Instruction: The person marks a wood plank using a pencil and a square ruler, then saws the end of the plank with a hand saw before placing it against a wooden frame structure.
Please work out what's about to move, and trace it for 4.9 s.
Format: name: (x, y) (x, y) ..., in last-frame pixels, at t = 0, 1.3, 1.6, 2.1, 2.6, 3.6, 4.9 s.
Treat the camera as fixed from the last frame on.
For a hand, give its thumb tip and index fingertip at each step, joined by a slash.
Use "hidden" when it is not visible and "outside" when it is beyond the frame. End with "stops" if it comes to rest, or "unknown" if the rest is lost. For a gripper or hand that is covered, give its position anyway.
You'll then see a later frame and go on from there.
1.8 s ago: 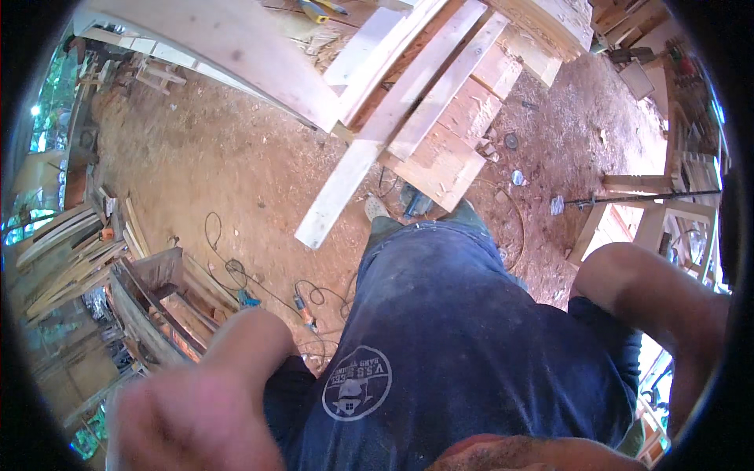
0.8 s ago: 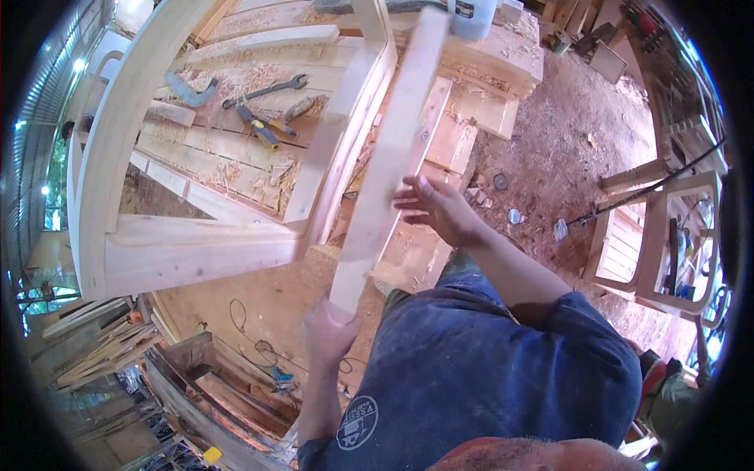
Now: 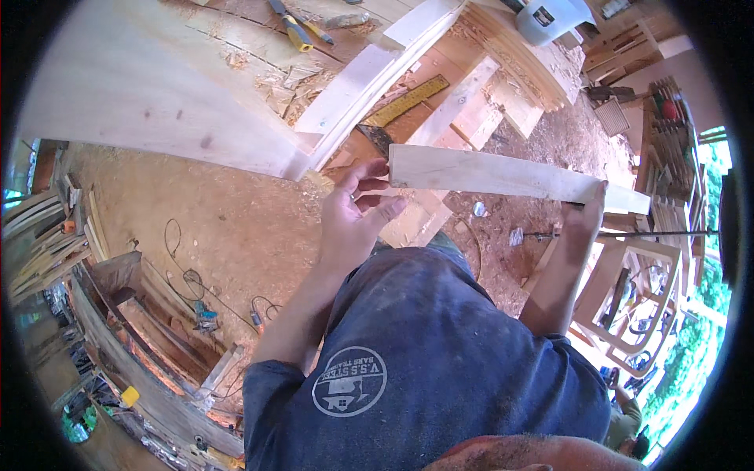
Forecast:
long pale wood plank: (518, 178) (574, 137) (516, 29) (470, 7) (465, 10) outside outside
left hand: (402, 204)/(382, 164) (404, 133)/(397, 115) (393, 86)/(392, 45) (403, 91)/(387, 47) (425, 79)/(417, 36) (413, 87)/(390, 49) (443, 36)/outside
right hand: (602, 184)/(592, 172) (679, 162)/(668, 133) unknown

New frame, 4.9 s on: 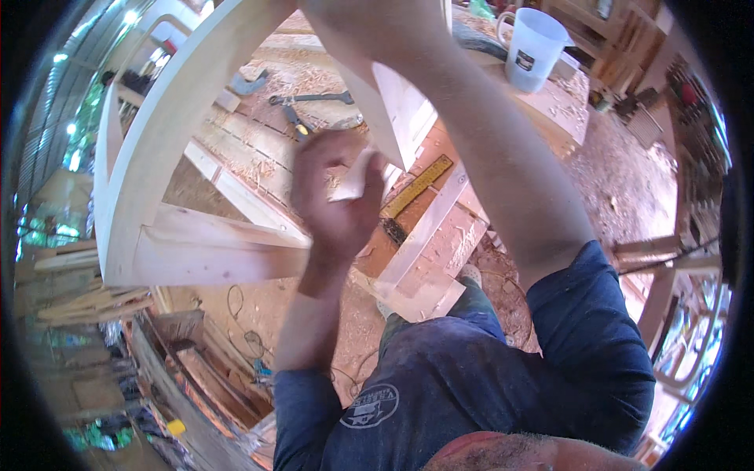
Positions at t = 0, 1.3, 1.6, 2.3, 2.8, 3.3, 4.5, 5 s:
long pale wood plank: (375, 88) (177, 72) (177, 83) (170, 70) (174, 69) (171, 74) (178, 38) (424, 278)
yellow pencil: hidden (410, 42) (368, 17) (345, 14) (346, 14) (346, 16) (384, 84) (485, 223)
left hand: (378, 161)/(351, 136) outside outside outside outside outside unknown
right hand: outside (399, 29)/(383, 34) outside/(338, 6) (329, 1)/(324, 18) outside/(324, 17) outside/(323, 19) (385, 115)/(340, 90) (486, 260)/(473, 220)

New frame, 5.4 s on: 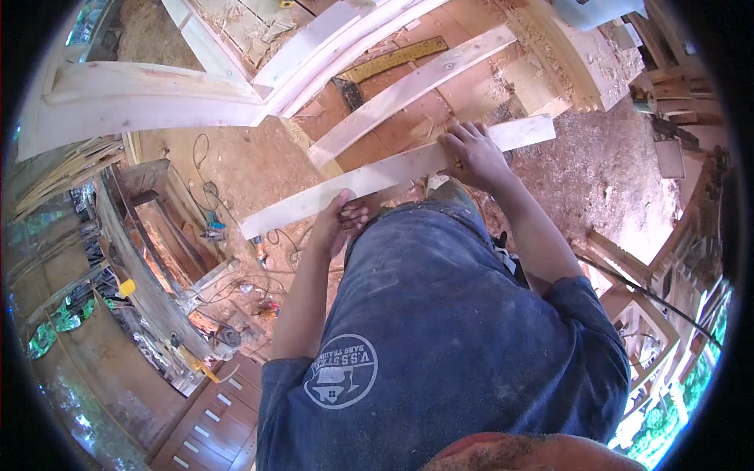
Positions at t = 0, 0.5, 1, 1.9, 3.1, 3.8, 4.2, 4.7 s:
long pale wood plank: (398, 168) (381, 169) (412, 162) (395, 163) stops
shorter pale wood plank: (406, 92) (406, 92) (406, 92) (406, 92) (390, 95) (347, 95) stops
yellow pencil: hidden hidden hidden (429, 127) hidden (453, 152) (406, 177) (401, 178)
yellow square ruler with black handle: (383, 62) (383, 62) (383, 62) (383, 60) (372, 188) (380, 191) stops
left hand: (343, 191)/(357, 200) outside/(298, 4) outside (366, 91)/(340, 94) (339, 164)/(341, 154) (356, 165)/(347, 147) (365, 167)/(354, 144) (365, 167)/(354, 143)
right hand: (447, 171)/(442, 139) (440, 168)/(445, 128) (486, 198)/(510, 177) (430, 168)/(422, 137) (402, 117)/(387, 94) (436, 156)/(445, 127) (397, 175)/(398, 166) (392, 176)/(395, 171)

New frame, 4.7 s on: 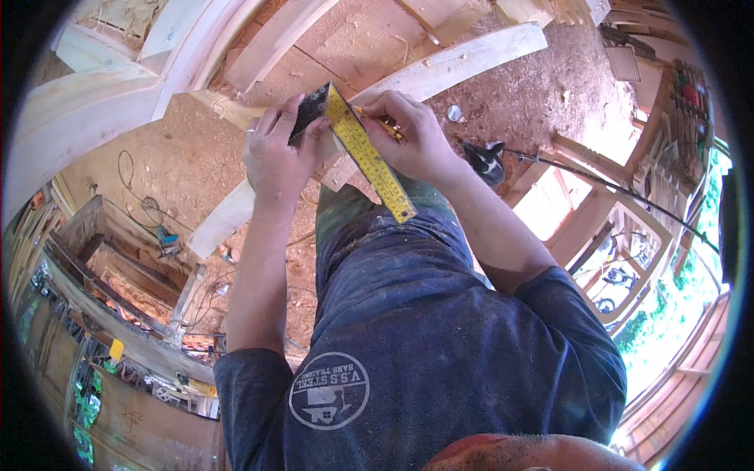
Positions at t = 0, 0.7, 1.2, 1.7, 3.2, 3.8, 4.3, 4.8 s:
long pale wood plank: (365, 106) (365, 106) (365, 106) (365, 106) (360, 93) (356, 90) stops
yellow square ruler with black handle: (360, 145) (359, 145) (357, 145) (362, 148) (356, 143) (353, 133) stops
right hand: (369, 125)/(371, 117) (365, 132)/(370, 122) (365, 131)/(368, 121) (368, 119)/(366, 106) (387, 92)/(378, 71) (384, 85)/(376, 69) (386, 87)/(374, 69) (376, 115)/(374, 99)

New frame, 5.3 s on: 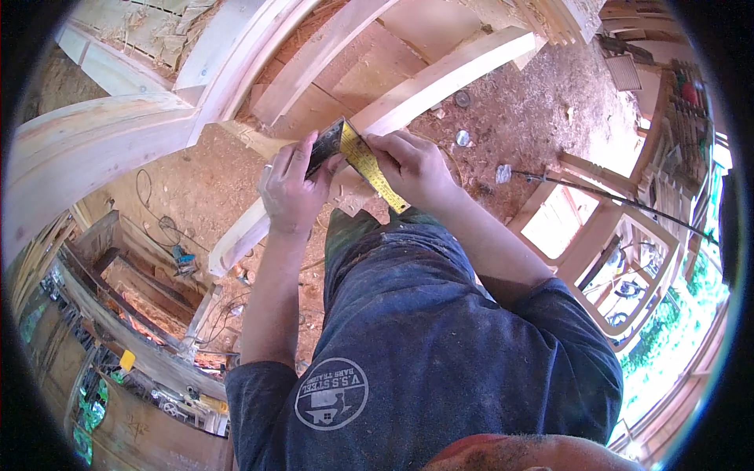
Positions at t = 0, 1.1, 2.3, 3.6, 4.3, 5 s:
yellow square ruler with black handle: (365, 161) (366, 161) (340, 125) (353, 134) (353, 132) (359, 123)
left hand: (334, 158)/(313, 131) (344, 160)/(318, 136) (300, 149)/(278, 137) (308, 156)/(282, 138) (311, 155)/(284, 137) (316, 145)/(291, 127)
right hand: (377, 154)/(371, 142) (431, 121)/(426, 116) unknown

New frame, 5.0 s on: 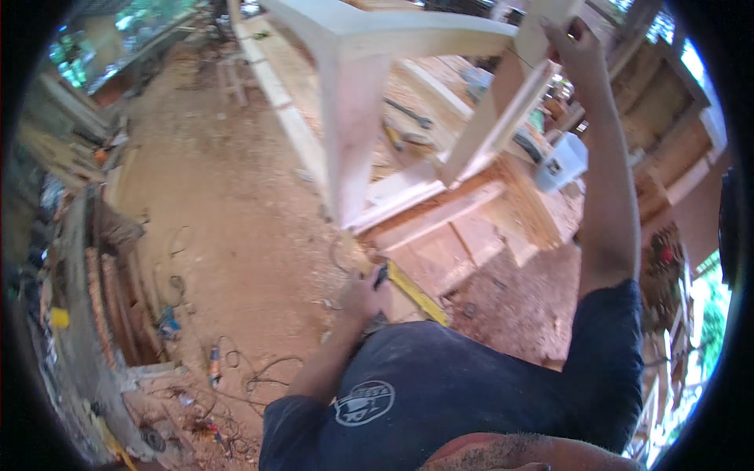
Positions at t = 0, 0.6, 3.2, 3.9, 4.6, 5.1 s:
long pale wood plank: (509, 82) (586, 151) (394, 278) (381, 277) (450, 279) (410, 303)
yellow square ruler with black handle: (409, 288) (426, 254) (450, 244) stops
left hand: (387, 285)/(373, 268) (405, 272)/(387, 268) (370, 313)/(360, 281) (343, 324)/(336, 290) (395, 311)/(400, 277) (402, 317)/(412, 293)
right hand: (543, 21)/(548, 24) (649, 125)/(648, 117) unknown

